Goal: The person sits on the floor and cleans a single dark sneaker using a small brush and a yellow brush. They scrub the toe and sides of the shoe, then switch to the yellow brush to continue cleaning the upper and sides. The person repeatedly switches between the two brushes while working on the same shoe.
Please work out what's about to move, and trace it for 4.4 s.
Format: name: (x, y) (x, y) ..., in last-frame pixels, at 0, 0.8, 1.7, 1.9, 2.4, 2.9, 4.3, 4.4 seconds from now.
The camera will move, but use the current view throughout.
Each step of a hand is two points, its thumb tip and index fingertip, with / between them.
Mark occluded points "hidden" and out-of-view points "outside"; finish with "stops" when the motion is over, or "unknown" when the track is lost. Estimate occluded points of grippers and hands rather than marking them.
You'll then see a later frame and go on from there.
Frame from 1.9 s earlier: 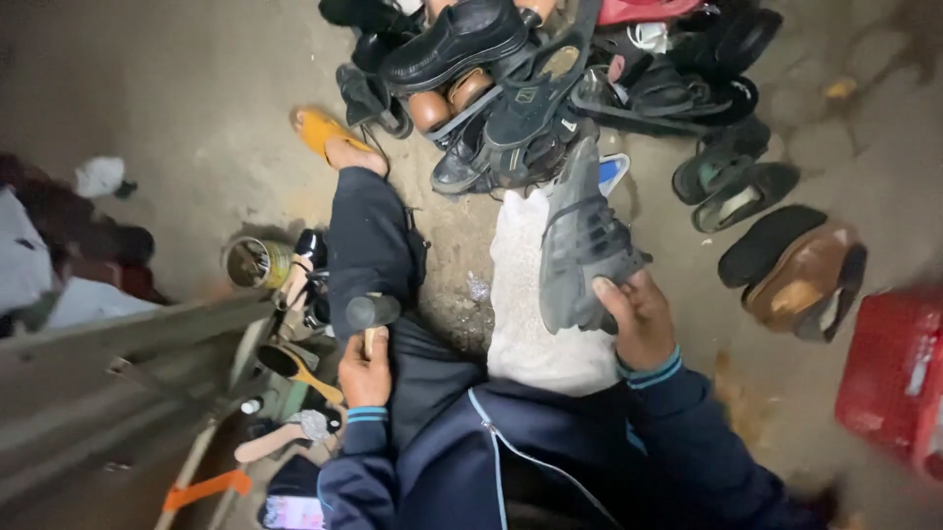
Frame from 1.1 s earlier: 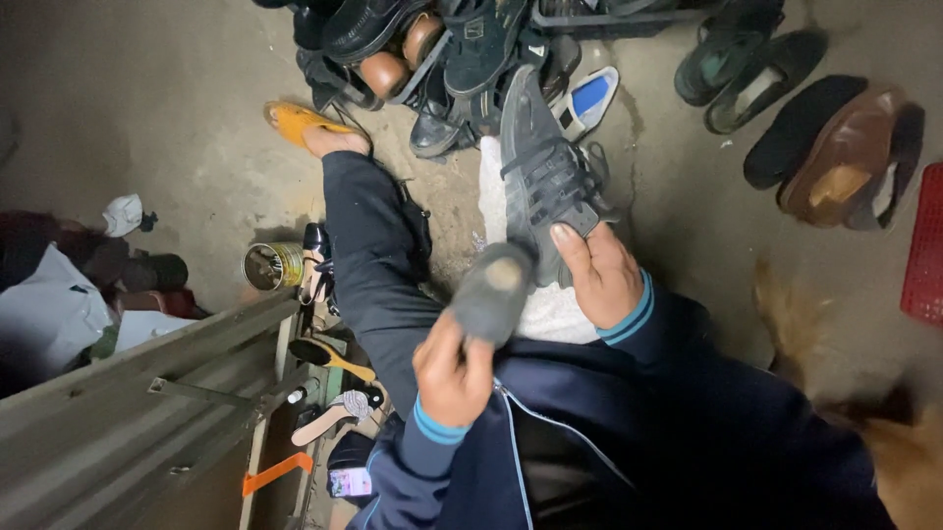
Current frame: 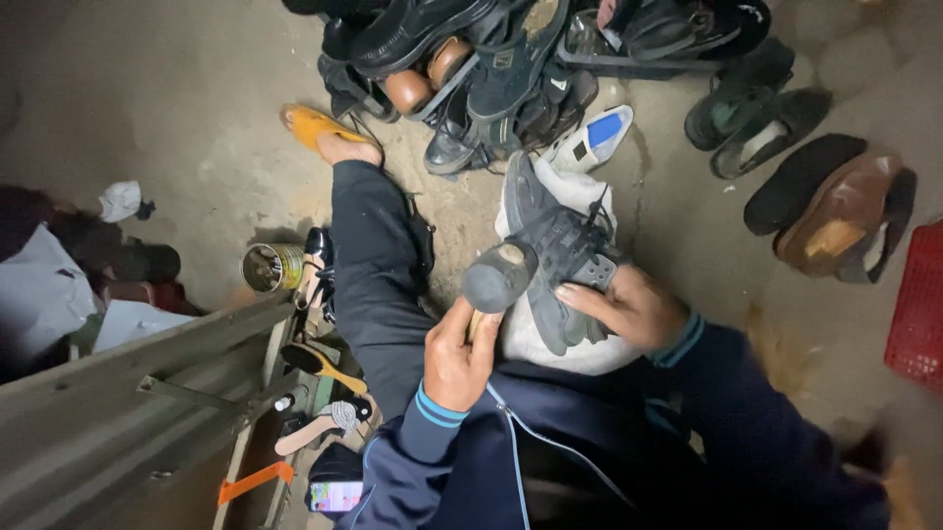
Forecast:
dark gray lace-up sneaker: (560, 253) (570, 278) (583, 290) (587, 293) (594, 271) (593, 279) (575, 283) (574, 284)
black rubber mallet with wooden handle: (498, 280) (495, 261) (459, 245) (473, 250) (489, 257) (477, 252) (469, 253) (464, 254)
left hand: (490, 314)/(492, 298) (491, 296)/(481, 316) (462, 282)/(466, 272) (470, 284)/(468, 309) (483, 289)/(480, 299) (472, 284)/(483, 278) (463, 279)/(474, 303) (459, 278)/(469, 311)
right hand: (565, 297)/(559, 280) (567, 314)/(565, 298) (606, 320)/(612, 300) (598, 324)/(608, 301) (620, 331)/(639, 312) (617, 361)/(611, 293) (611, 256)/(588, 248) (613, 252)/(590, 245)

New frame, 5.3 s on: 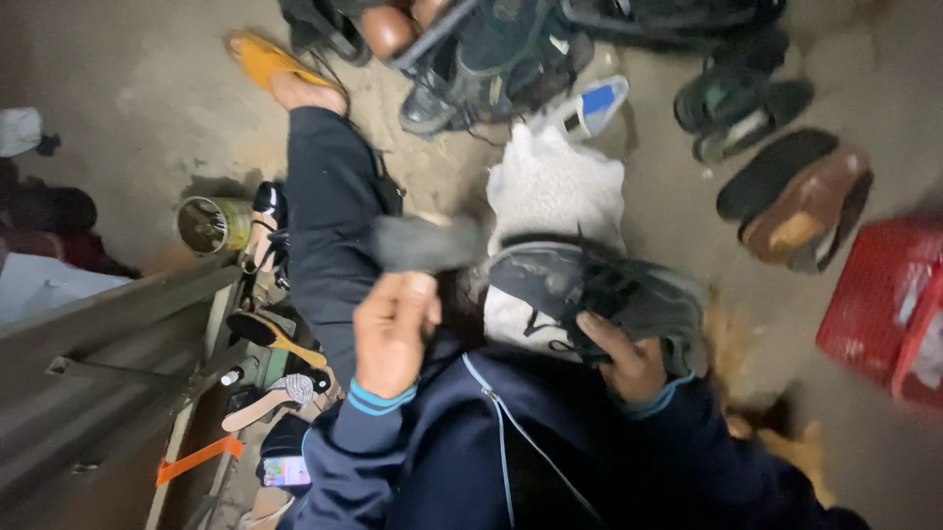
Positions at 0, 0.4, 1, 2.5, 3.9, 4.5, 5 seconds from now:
dark gray lace-up sneaker: (597, 297) (599, 299) (606, 310) (594, 257) (577, 251) (586, 260) (592, 254)
black rubber mallet with wooden handle: (421, 246) (418, 251) (476, 290) (497, 269) (481, 255) (480, 262) (504, 260)
left hand: (420, 274)/(436, 313) (442, 294)/(443, 319) (481, 325)/(465, 344) (484, 305)/(473, 321) (474, 294)/(458, 317) (475, 307)/(466, 311) (490, 291)/(493, 290)
right hand: (584, 350)/(582, 330) (574, 319)/(573, 289) (554, 332)/(558, 294) (543, 280)/(550, 242) (544, 280)/(541, 251) (541, 267)/(553, 240) (547, 270)/(542, 244)

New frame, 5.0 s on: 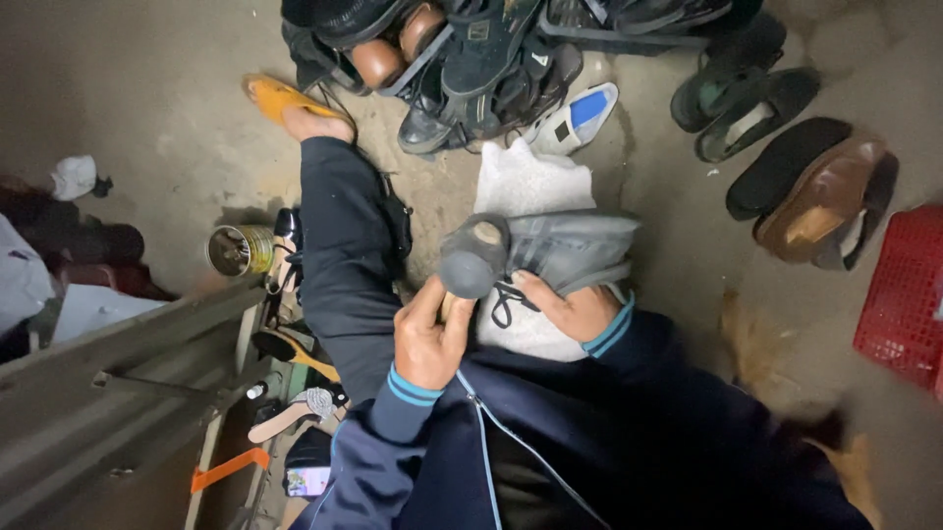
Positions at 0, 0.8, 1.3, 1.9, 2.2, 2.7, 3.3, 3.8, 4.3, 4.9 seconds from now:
dark gray lace-up sneaker: (557, 250) (542, 255) (537, 238) (537, 232) (538, 236) (533, 239) (577, 227) (540, 239) (551, 235) (574, 229)
black rubber mallet with wooden handle: (474, 261) (466, 278) (457, 298) (480, 291) (479, 303) (401, 297) (240, 368) (386, 346) (373, 350) (373, 350)
left hand: (462, 291)/(466, 290) (469, 297)/(464, 264) (455, 309)/(464, 297) (478, 299)/(470, 261) (473, 316)/(465, 271) (435, 310)/(432, 297) (300, 381)/(306, 372) (413, 373)/(417, 375) (394, 370)/(376, 369) (334, 356)/(341, 362)
right hand: (513, 268)/(510, 244) (507, 267)/(507, 244) (513, 267)/(518, 268) (503, 271)/(526, 292) (511, 280)/(538, 301) (499, 256)/(529, 267) (582, 237)/(592, 227) (550, 237)/(561, 205) (564, 227)/(564, 206) (584, 225)/(601, 267)

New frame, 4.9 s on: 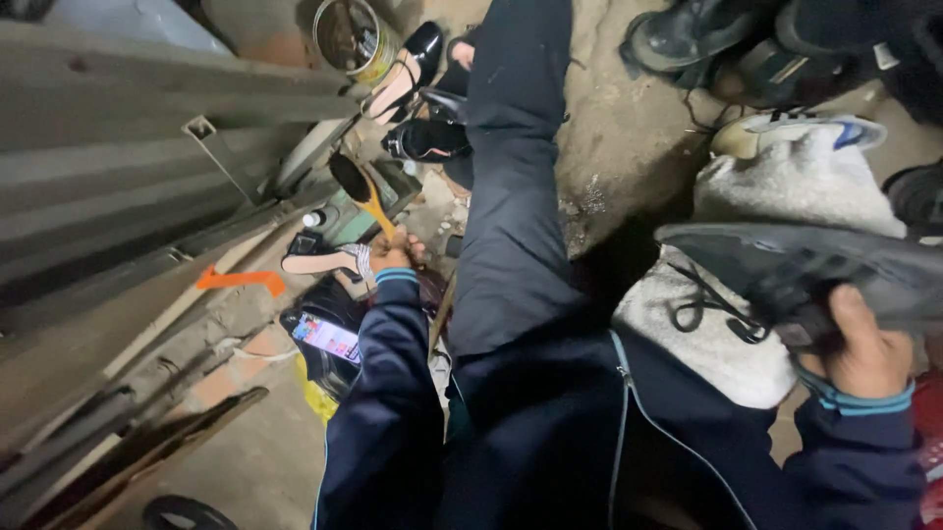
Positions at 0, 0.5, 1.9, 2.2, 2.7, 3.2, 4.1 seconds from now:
dark gray lace-up sneaker: (813, 277) (792, 262) (786, 279) (809, 278) (911, 334) (852, 286) (833, 351)
yellow wooden shoe brush: (361, 191) (425, 249) (806, 245) (873, 325) (850, 311) (756, 216) outside
left hand: (402, 227)/(407, 238) (459, 247)/(441, 249) (757, 267)/(771, 225) (791, 335)/(822, 296) (775, 323)/(800, 281) (720, 244)/(730, 193) (862, 306)/(900, 247)
right hand: (838, 282)/(812, 329) (789, 269)/(771, 292) (762, 309)/(771, 268) (794, 316)/(779, 263) (898, 341)/(893, 336) (820, 323)/(800, 336) outside/(882, 237)

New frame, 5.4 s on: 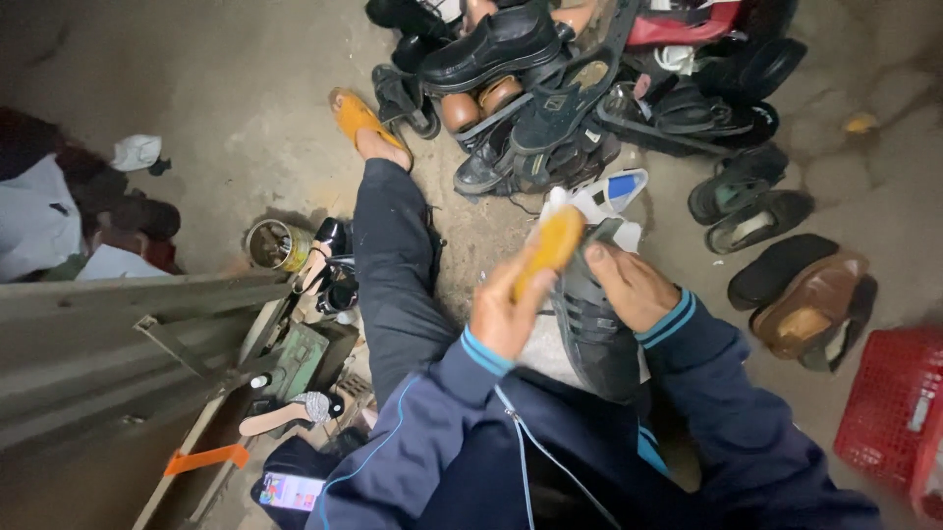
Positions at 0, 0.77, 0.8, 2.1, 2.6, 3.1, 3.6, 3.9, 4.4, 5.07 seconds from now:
dark gray lace-up sneaker: (597, 317) (611, 255) (609, 258) (595, 234) (583, 253) (574, 257) (578, 286) (576, 284) (590, 276) (576, 274)
yellow wooden shoe brush: (553, 247) (522, 234) (521, 229) (580, 261) (593, 307) (584, 288) (563, 213) (564, 224) (556, 246) (549, 293)
left hand: (555, 272)/(540, 237) (519, 265)/(513, 233) (515, 256)/(508, 225) (571, 298)/(562, 252) (583, 343)/(591, 296) (572, 322)/(572, 291) (543, 246)/(549, 205) (546, 253)/(547, 219) (546, 276)/(548, 234) (541, 322)/(540, 280)
right hand: (584, 241)/(581, 235) (551, 298)/(575, 282) (545, 305)/(571, 293) (559, 328)/(579, 328) (566, 342)/(581, 330) (583, 353)/(592, 345) (577, 351)/(587, 346) (575, 351)/(589, 343) (589, 339)/(624, 336) (637, 258)/(574, 279)

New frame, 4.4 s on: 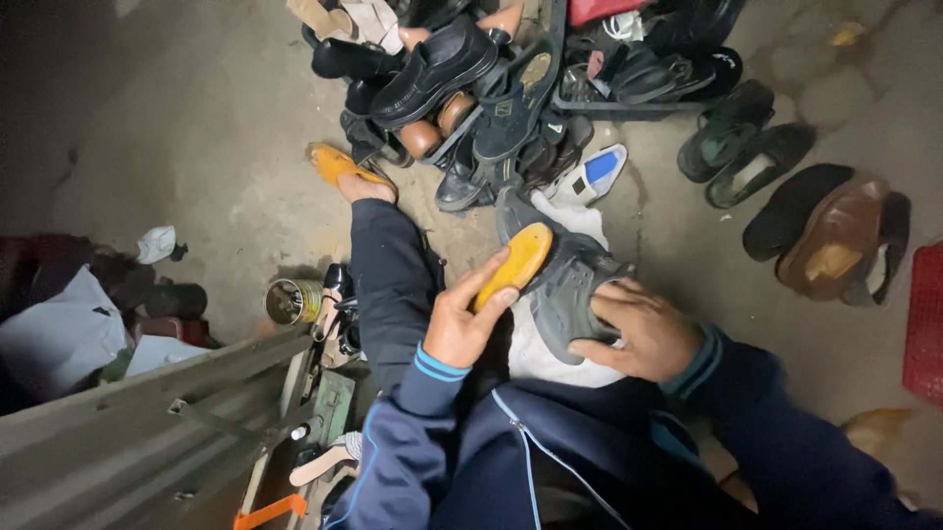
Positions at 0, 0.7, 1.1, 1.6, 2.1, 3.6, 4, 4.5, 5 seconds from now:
dark gray lace-up sneaker: (564, 280) (546, 283) (549, 266) (576, 284) (639, 330) (581, 278) (568, 275) (571, 294) (560, 283)
yellow wooden shoe brush: (519, 261) (518, 311) (576, 340) (599, 385) (609, 402) (515, 260) (527, 271) (504, 286) (543, 312)
left hand: (516, 292)/(507, 252) (518, 340)/(505, 300) (566, 374)/(559, 330) (593, 416)/(580, 380) (599, 445)/(588, 389) (514, 290)/(501, 256) (527, 298)/(520, 263) (504, 311)/(492, 275) (544, 342)/(533, 298)
right hand: (576, 343)/(611, 332) (598, 256)/(549, 286) (627, 253)/(605, 296) (605, 302)/(601, 305) (661, 352)/(636, 370) (594, 331)/(625, 339) (566, 322)/(594, 330) (572, 349)/(581, 343) (608, 275)/(626, 327)

